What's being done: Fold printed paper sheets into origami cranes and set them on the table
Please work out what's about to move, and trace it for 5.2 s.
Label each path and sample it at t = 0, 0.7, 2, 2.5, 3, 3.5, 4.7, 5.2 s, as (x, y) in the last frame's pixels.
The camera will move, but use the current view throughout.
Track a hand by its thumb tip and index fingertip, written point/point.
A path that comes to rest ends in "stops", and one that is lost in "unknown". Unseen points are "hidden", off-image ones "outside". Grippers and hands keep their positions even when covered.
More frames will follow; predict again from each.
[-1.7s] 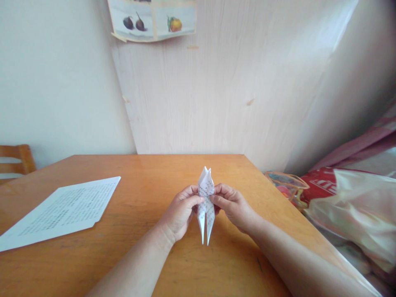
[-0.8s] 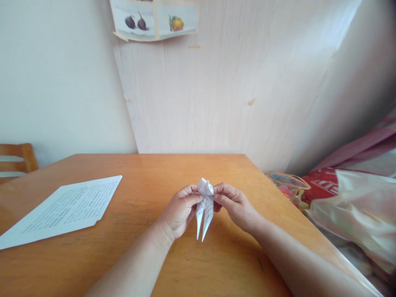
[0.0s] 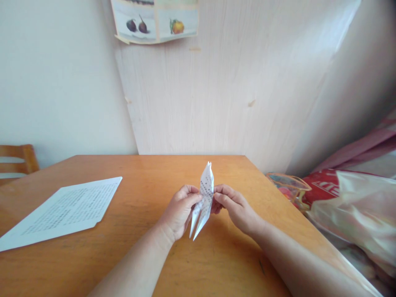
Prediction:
left hand: (204, 197)/(199, 194) (208, 195)/(203, 192) (210, 197)/(204, 200) (213, 196)/(210, 200) (208, 194)/(206, 197) (205, 197)/(204, 195) (210, 195)/(204, 200) (207, 195)/(205, 197)

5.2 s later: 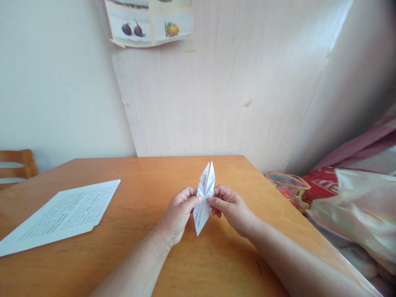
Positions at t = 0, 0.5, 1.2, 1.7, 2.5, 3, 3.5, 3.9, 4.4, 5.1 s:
folded printed paper crane: (204, 199) (208, 191) (205, 198) (205, 186) (204, 187) (205, 190) (205, 190) (206, 191) (211, 195) (213, 198)
left hand: (204, 196)/(202, 198) (204, 196)/(203, 196) (203, 196)/(200, 196) (205, 197)/(203, 198) (201, 196)/(198, 194) (205, 199)/(206, 191) (207, 199)/(209, 200) (209, 199)/(209, 201) (213, 204)/(209, 212) (215, 207)/(218, 217)

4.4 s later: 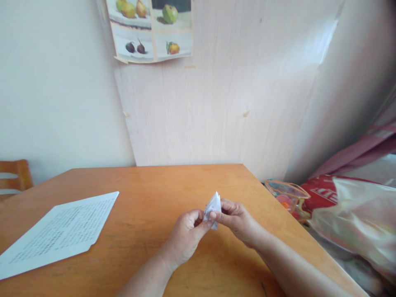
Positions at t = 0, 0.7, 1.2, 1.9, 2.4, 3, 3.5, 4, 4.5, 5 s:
folded printed paper crane: (213, 210) (215, 213) (217, 212) (218, 220) (211, 210) (210, 207) (213, 204) (208, 203) (210, 202) (204, 204)
left hand: (215, 221)/(211, 228) (217, 224)/(221, 233) (218, 223)/(219, 238) (220, 229)/(220, 242) (214, 219)/(215, 228) (214, 216)/(217, 225) (211, 213)/(209, 210) (207, 210)/(205, 210) (209, 211)/(207, 207) (201, 212)/(202, 207)
right hand: (212, 215)/(211, 218) (214, 209)/(215, 219) (210, 217)/(211, 228) (219, 199)/(214, 212) (214, 205)/(216, 219) (211, 211)/(214, 221) (213, 206)/(216, 218) (210, 212)/(213, 220) (212, 209)/(218, 218) (212, 215)/(212, 219)

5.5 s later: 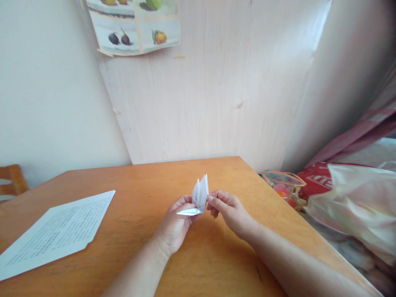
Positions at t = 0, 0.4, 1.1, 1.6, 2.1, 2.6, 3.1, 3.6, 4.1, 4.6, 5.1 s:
folded printed paper crane: (200, 199) (203, 202) (205, 203) (203, 200) (201, 197) (201, 197) (200, 201) (199, 204) (199, 204) (197, 209) (199, 206)
left hand: (198, 205)/(198, 202) (201, 205)/(200, 203) (203, 206)/(200, 204) (201, 204)/(198, 199) (198, 204)/(195, 197) (198, 202)/(197, 198) (197, 206)/(192, 204) (199, 207)/(195, 195) (200, 207)/(195, 194) (197, 201)/(192, 199) (202, 206)/(193, 199)
right hand: (208, 198)/(209, 206) (212, 196)/(217, 195) (212, 193)/(216, 202) (213, 194)/(213, 202) (216, 192)/(217, 191) (211, 202)/(207, 200) (211, 209)/(203, 201) (213, 206)/(204, 201) (213, 203)/(203, 202) (209, 212)/(200, 210) (209, 210)/(202, 206)

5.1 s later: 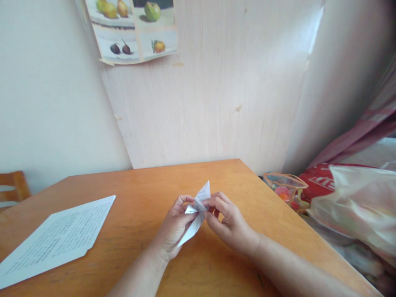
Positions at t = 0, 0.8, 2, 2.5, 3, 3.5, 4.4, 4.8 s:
folded printed paper crane: (199, 210) (204, 217) (204, 213) (204, 214) (205, 213) (203, 211) (200, 212) (200, 214)
left hand: (201, 210)/(193, 203) (205, 219)/(200, 212) (204, 210)/(198, 210) (203, 213)/(195, 216) (207, 215)/(204, 210) (204, 212)/(203, 206) (201, 207)/(201, 206) (199, 207)/(201, 208)
right hand: (208, 215)/(201, 210) (211, 201)/(207, 200) (206, 206)/(208, 212) (205, 211)/(205, 212) (207, 210)/(206, 210) (205, 208)/(208, 206) (204, 209)/(206, 211) (205, 209)/(208, 212)

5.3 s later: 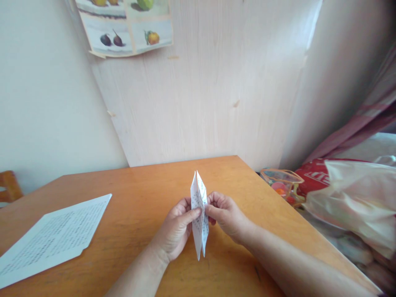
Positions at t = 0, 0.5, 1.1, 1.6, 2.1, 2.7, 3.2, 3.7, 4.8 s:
folded printed paper crane: (199, 213) (199, 213) (199, 213) (198, 213) (199, 216) (199, 217) (199, 226) stops
left hand: (203, 208)/(201, 204) (201, 208)/(199, 203) (196, 210)/(197, 202) (198, 210)/(197, 208) (200, 212)/(200, 207) (200, 212)/(200, 205) (203, 209)/(199, 214) (201, 206)/(198, 206) (202, 208)/(201, 213)
right hand: (202, 207)/(209, 210) (200, 207)/(206, 209) (204, 206)/(204, 206) (203, 208)/(204, 210) (201, 209)/(205, 212) (201, 211)/(207, 212) (205, 198)/(202, 220) (203, 208)/(206, 219) (201, 203)/(209, 219)

